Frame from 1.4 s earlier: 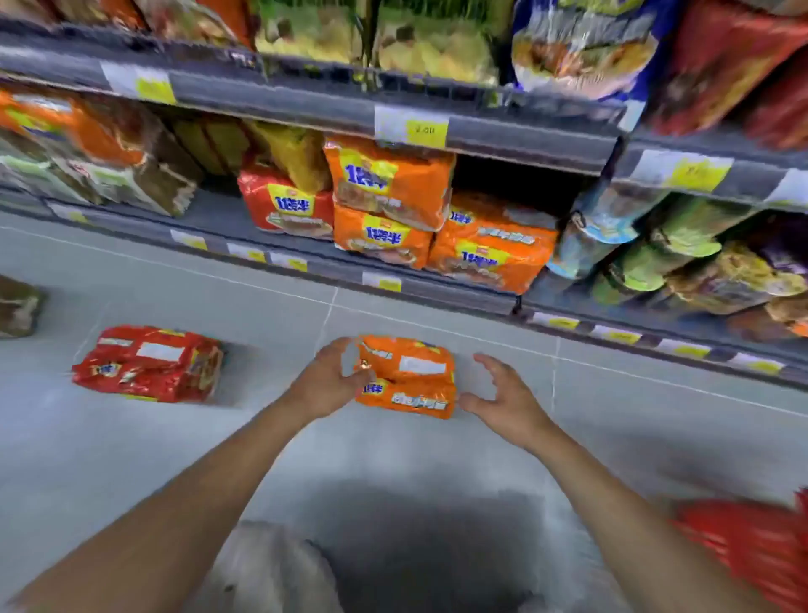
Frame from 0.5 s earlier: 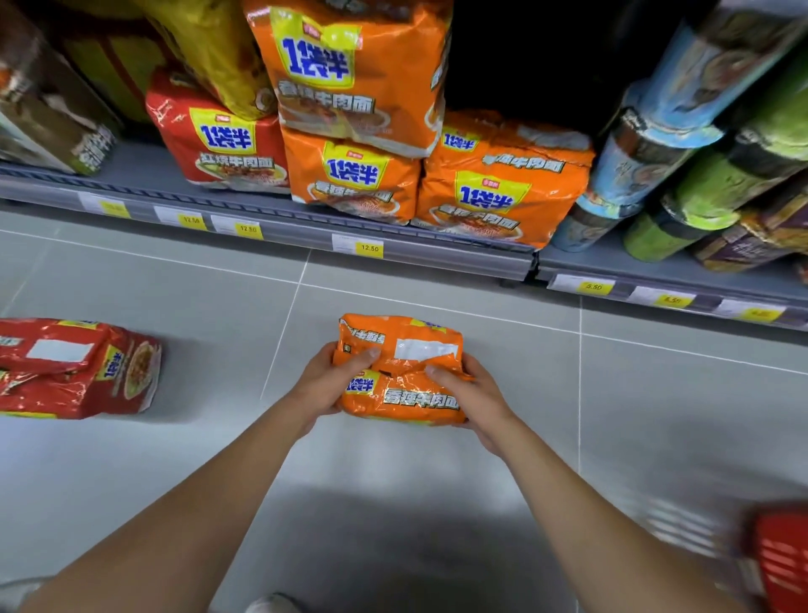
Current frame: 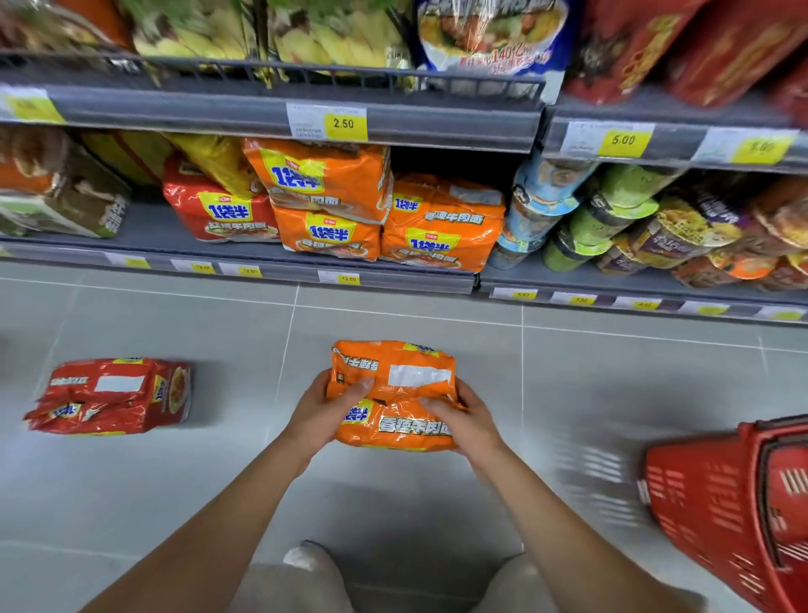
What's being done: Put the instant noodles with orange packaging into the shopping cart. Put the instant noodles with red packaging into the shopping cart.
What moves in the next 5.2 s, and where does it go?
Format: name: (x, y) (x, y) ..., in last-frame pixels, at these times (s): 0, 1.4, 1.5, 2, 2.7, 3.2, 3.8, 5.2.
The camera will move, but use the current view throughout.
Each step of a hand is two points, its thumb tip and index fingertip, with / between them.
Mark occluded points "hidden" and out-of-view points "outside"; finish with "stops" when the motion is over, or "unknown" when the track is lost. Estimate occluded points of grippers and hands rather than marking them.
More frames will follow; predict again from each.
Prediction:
orange instant noodle pack: (394, 394) outside outside (763, 518) outside (786, 512) stops
left hand: (371, 377)/(356, 368) outside outside (804, 490)/(804, 483) outside outside (640, 377)/(579, 337) outside
right hand: (417, 398)/(429, 377) outside outside outside outside outside outside/(801, 330) outside

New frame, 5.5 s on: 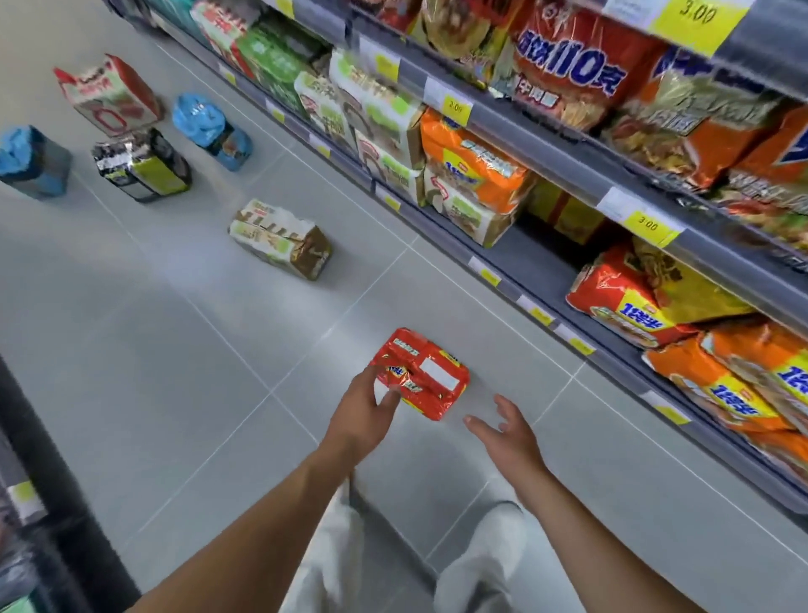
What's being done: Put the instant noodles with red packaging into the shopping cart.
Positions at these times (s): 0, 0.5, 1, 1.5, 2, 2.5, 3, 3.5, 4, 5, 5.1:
red instant noodle pack: (420, 373) (421, 374) (424, 378) (425, 380) (459, 380) (561, 464) outside outside outside outside outside
left hand: (399, 380)/(389, 362) (403, 343)/(387, 325) (410, 342)/(401, 344) (408, 340)/(402, 343) (440, 363)/(441, 343) (566, 401)/(554, 407) outside outside outside outside outside
right hand: (466, 415)/(492, 393) (442, 376)/(472, 382) (438, 371)/(446, 379) (441, 375)/(449, 378) (486, 380)/(500, 386) (615, 497)/(619, 499) outside outside outside outside outside

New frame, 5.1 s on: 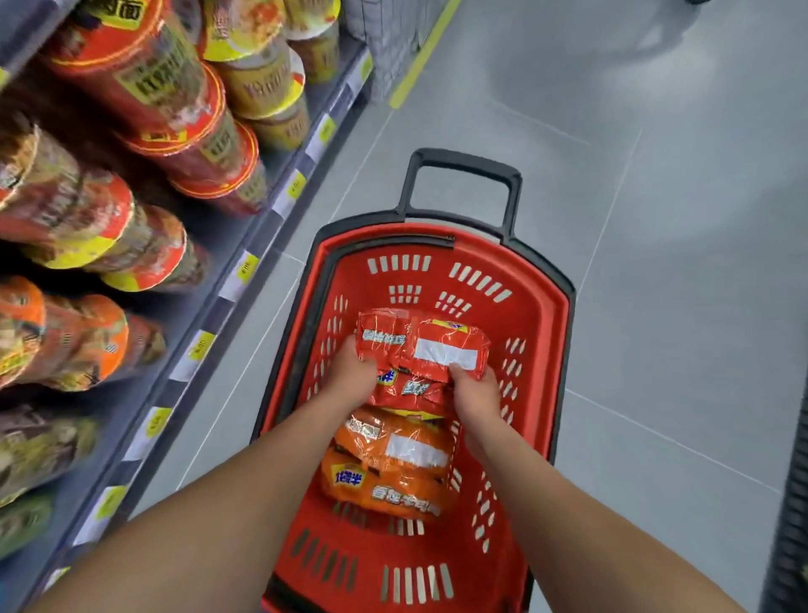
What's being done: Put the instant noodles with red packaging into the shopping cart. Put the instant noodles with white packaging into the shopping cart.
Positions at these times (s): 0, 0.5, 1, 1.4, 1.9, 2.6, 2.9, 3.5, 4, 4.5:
left hand: (372, 354)/(372, 339) (381, 363)/(357, 338) (325, 428)/(325, 395) outside unknown
right hand: (450, 362)/(459, 358) (438, 366)/(456, 370) (366, 423)/(422, 391) outside unknown

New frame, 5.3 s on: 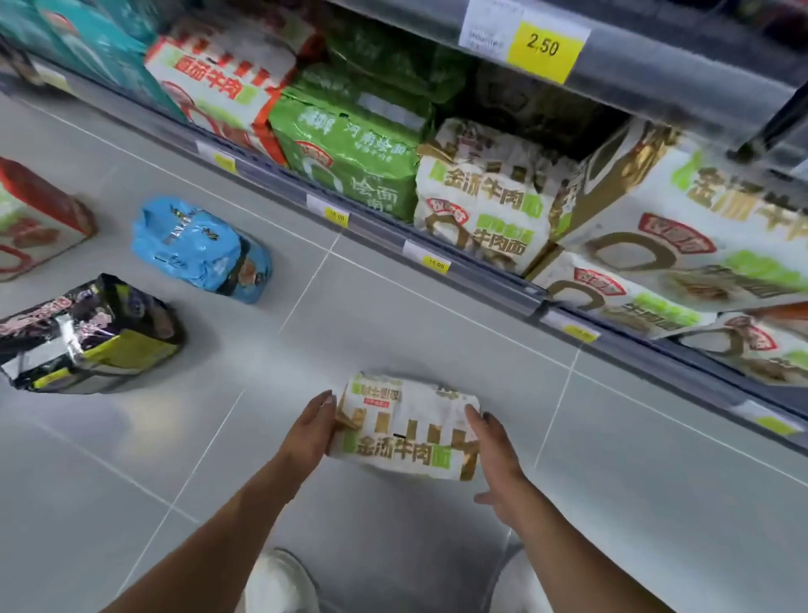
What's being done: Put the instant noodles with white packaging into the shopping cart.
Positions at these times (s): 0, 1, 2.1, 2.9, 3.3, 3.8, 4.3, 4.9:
white instant noodle pack: (405, 426) (412, 420) hidden hidden hidden hidden hidden outside
left hand: (333, 398)/(343, 397) (317, 380)/(335, 377) unknown
right hand: (468, 405)/(482, 411) (503, 431)/(488, 428) unknown

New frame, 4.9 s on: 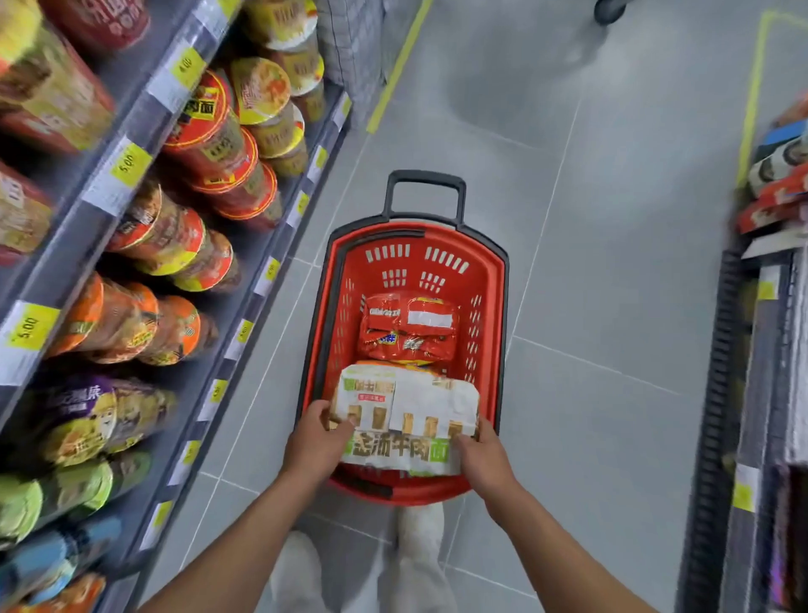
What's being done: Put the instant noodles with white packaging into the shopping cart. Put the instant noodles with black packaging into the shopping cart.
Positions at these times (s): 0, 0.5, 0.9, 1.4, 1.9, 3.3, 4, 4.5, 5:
white instant noodle pack: (404, 418) (402, 415) (404, 416) (393, 422) outside hidden hidden hidden hidden
left hand: (356, 413)/(343, 410) (356, 409)/(342, 404) (351, 418)/(349, 414) (325, 424)/(311, 390) (61, 575)/(37, 437) unknown
right hand: (457, 432)/(449, 414) (453, 429)/(457, 422) (451, 428)/(460, 420) (421, 433)/(449, 401) outside/(266, 402) unknown

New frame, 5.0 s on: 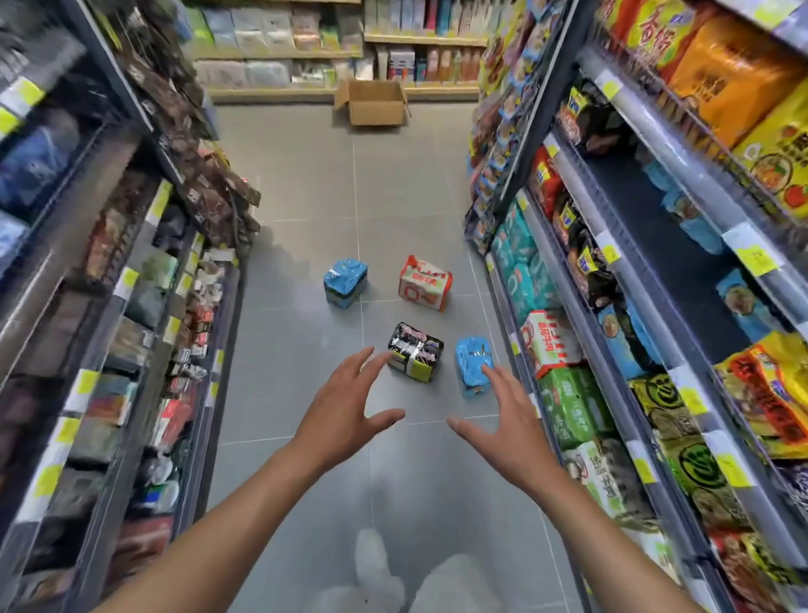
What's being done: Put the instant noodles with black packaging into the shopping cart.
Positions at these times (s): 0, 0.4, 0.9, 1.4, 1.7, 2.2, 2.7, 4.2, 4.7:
black instant noodle pack: (414, 351) (414, 351) (414, 351) (416, 351) (414, 355) (412, 345) (436, 298) outside outside
left hand: (402, 409)/(388, 350) (396, 312)/(389, 279) (398, 309)/(387, 294) (406, 328)/(391, 321) (407, 334)/(403, 331) (406, 323)/(401, 321) (427, 267)/(419, 265) (577, 591)/(581, 580) outside
right hand: (450, 418)/(482, 364) (450, 336)/(472, 322) (437, 325)/(456, 327) (424, 342)/(438, 348) (424, 344)/(430, 346) (422, 335)/(428, 337) (453, 282)/(460, 286) outside outside

